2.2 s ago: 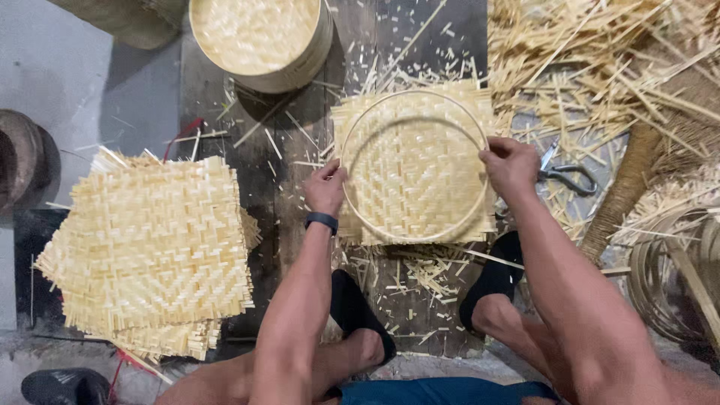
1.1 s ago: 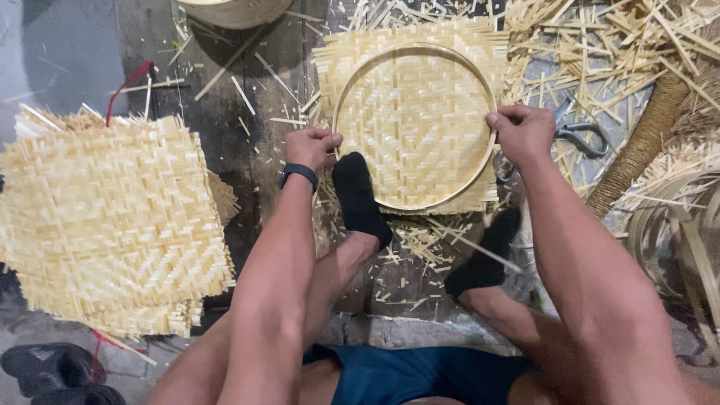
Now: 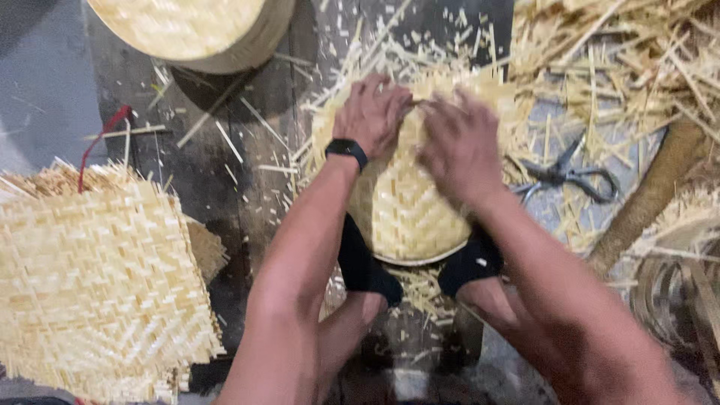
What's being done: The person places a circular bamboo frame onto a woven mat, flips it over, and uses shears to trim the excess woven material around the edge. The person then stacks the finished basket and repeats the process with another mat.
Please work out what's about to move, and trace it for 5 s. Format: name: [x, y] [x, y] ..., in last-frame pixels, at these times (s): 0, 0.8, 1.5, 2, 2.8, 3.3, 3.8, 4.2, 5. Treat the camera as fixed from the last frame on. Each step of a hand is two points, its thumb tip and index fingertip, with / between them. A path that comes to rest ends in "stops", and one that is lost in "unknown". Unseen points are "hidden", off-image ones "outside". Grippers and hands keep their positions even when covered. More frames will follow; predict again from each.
bamboo hoop: [416, 180] [416, 191] [401, 204] [398, 229] [403, 209] [412, 222] [425, 239] stops
woven bamboo mat: [414, 180] [415, 190] [397, 206] [398, 229] [403, 209] [412, 222] [425, 239] stops
round wooden mold: hidden hidden hidden hidden hidden [410, 209] [420, 227] [418, 226] [413, 223]
metal shears: [559, 177] [559, 177] [559, 177] [559, 177] [559, 177] [559, 177] [559, 177] [559, 177] [567, 217]
left hand: [404, 95]/[405, 91] [401, 96]/[383, 116] [334, 131]/[337, 161] [473, 353]/[502, 352] [313, 174]/[324, 191] [313, 192]/[329, 181] [388, 240]/[375, 202] [406, 231]/[387, 199] [459, 233]/[415, 184]
right hand: [422, 151]/[430, 116] [467, 115]/[467, 123] [354, 113]/[387, 122] [612, 233]/[628, 211] [486, 174]/[461, 173] [504, 183]/[478, 182] [429, 211]/[413, 179] [495, 206]/[511, 182] [581, 237]/[552, 230]

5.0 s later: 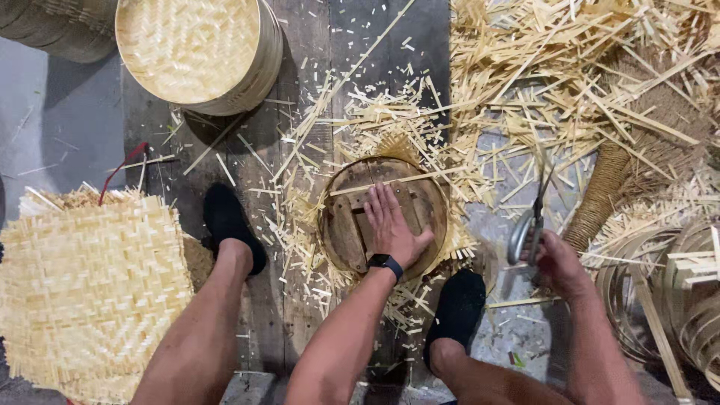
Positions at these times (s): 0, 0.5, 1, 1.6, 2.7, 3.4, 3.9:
metal shears: [533, 217] [503, 226] [471, 201] [468, 195] [457, 187] stops
left hand: [428, 228]/[384, 183] [425, 231]/[384, 184] [418, 242]/[398, 185] [386, 241]/[418, 200] [409, 248]/[397, 203] [429, 205]/[380, 172] [418, 236]/[405, 182]
right hand: [548, 234]/[524, 232] [493, 247]/[514, 240] [468, 214]/[493, 203] [472, 202]/[485, 196] [464, 195]/[481, 183] [458, 195]/[482, 185] [466, 192]/[483, 188]

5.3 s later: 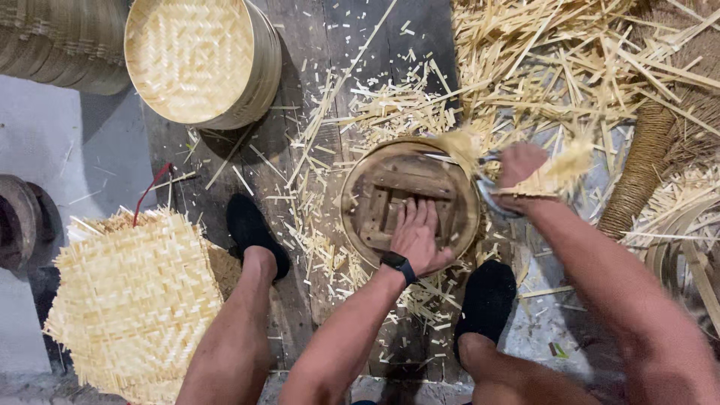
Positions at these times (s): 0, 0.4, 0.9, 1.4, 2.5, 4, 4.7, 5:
bamboo hoop: [409, 206] [407, 208] [413, 213] [413, 211] [414, 213] [383, 186] [379, 202] [388, 193]
woven bamboo mat: [409, 206] hidden hidden hidden hidden [380, 183] [379, 204] [388, 193]
round wooden mold: [409, 206] [407, 208] [414, 214] [412, 213] [413, 215] [432, 205] [411, 202] [405, 201]
metal shears: [484, 175] [474, 170] [469, 163] [573, 139] [553, 159] stops
left hand: [447, 250]/[426, 199] [428, 265]/[428, 209] [411, 279]/[434, 226] [420, 231]/[422, 222] [356, 185]/[352, 183] [378, 230]/[357, 193] [320, 154]/[312, 144] [440, 258]/[446, 228]
right hand: [488, 180]/[512, 168] [497, 187]/[515, 158] [480, 167]/[496, 143] [573, 161]/[616, 147] [476, 222]/[481, 220] [475, 181]/[439, 166] [472, 242]/[458, 262] [473, 247]/[465, 265]

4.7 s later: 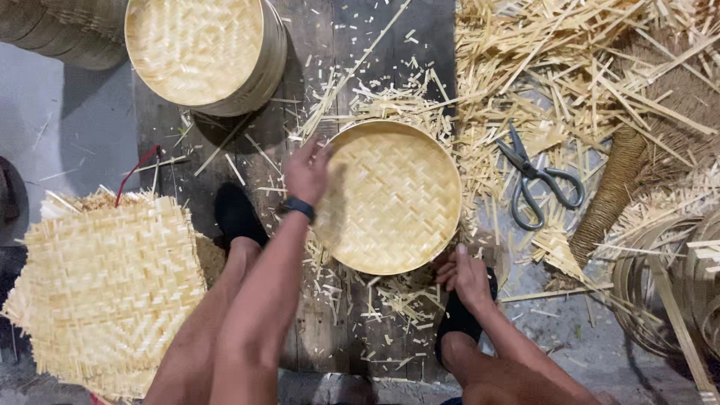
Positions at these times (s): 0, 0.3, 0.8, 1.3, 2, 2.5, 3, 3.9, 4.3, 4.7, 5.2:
bamboo hoop: [386, 197] [396, 189] [172, 10] [172, 10] [201, 50] stops
woven bamboo mat: [386, 199] [396, 189] [172, 10] [172, 10] [201, 50] stops
round wooden mold: [414, 199] [405, 198] [393, 197] [393, 197] [393, 197] [393, 197] [393, 197] [393, 197] [393, 197] [393, 197] hidden
woven bamboo mat: [116, 287] [116, 287] [116, 287] [116, 287] [132, 276] [182, 184] [402, 196] [404, 199] [406, 196] [432, 191] [402, 195]
left hand: [329, 146]/[320, 137] [435, 257]/[445, 229] [241, 88]/[249, 71] [245, 90]/[244, 67] [227, 283]/[172, 274] [193, 268]/[196, 271] [391, 276]/[386, 277] [210, 289]/[202, 277] [346, 204]/[325, 202] [396, 255]/[394, 244] [339, 214]/[331, 213]
right hand: [463, 247]/[447, 265] [464, 252]/[453, 269] [460, 259]/[452, 267] [464, 253]/[456, 261] [459, 249]/[455, 257] [461, 248]/[455, 255] [495, 222]/[480, 219] [475, 229]/[478, 208] [406, 234]/[403, 201] [407, 234]/[406, 203] [400, 234]/[398, 202]

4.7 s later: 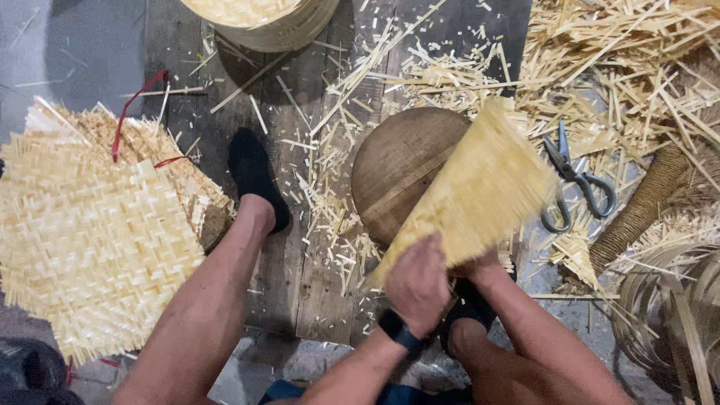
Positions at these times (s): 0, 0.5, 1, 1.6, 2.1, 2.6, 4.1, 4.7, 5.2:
woven bamboo mat: [472, 191] [429, 188] [398, 163] [404, 162] [445, 183] stops
bamboo hoop: hidden hidden hidden hidden [653, 225] [538, 105] outside [566, 215] [578, 304]
left hand: [434, 255]/[433, 243] [357, 197]/[345, 194] [344, 177]/[328, 185] [355, 177]/[321, 165] [442, 139]/[475, 155] [362, 165]/[399, 163] [480, 169]/[501, 155] [410, 157]/[415, 186] [430, 231]/[472, 215]
right hand: [433, 231]/[436, 198] [429, 230]/[433, 197] outside outside outside outside/[682, 137] outside outside outside/[690, 211]

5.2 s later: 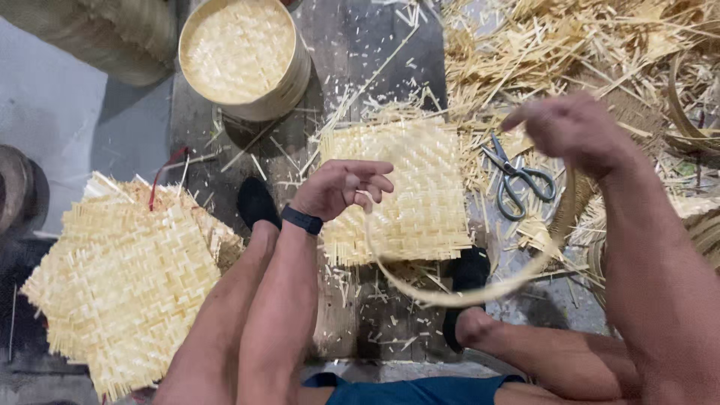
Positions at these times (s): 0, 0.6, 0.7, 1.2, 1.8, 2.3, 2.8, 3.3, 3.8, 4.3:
woven bamboo mat: [394, 191] [394, 191] [394, 191] [394, 191] [394, 191] [394, 191] [394, 191] [394, 191] [397, 172] [404, 184]
bamboo hoop: [468, 208] [422, 172] [411, 151] [386, 144] [390, 179] [391, 184] [390, 187] [391, 186] [402, 182] [404, 187]
left hand: [356, 175]/[386, 166] [314, 149]/[331, 174] [304, 148]/[318, 176] [290, 169]/[312, 165] [331, 199]/[319, 192] [333, 208]/[327, 200] [334, 211]/[329, 203] [335, 213]/[330, 209] [385, 130]/[384, 124] [390, 125]/[385, 138]
right hand: [531, 106]/[511, 132] [517, 128]/[506, 111] [518, 132]/[505, 113] [477, 146]/[476, 124] [449, 175]/[452, 157] [447, 170]/[453, 168] [446, 173]/[452, 171] [445, 170]/[450, 170] [379, 245]/[377, 206] [405, 128]/[403, 127]

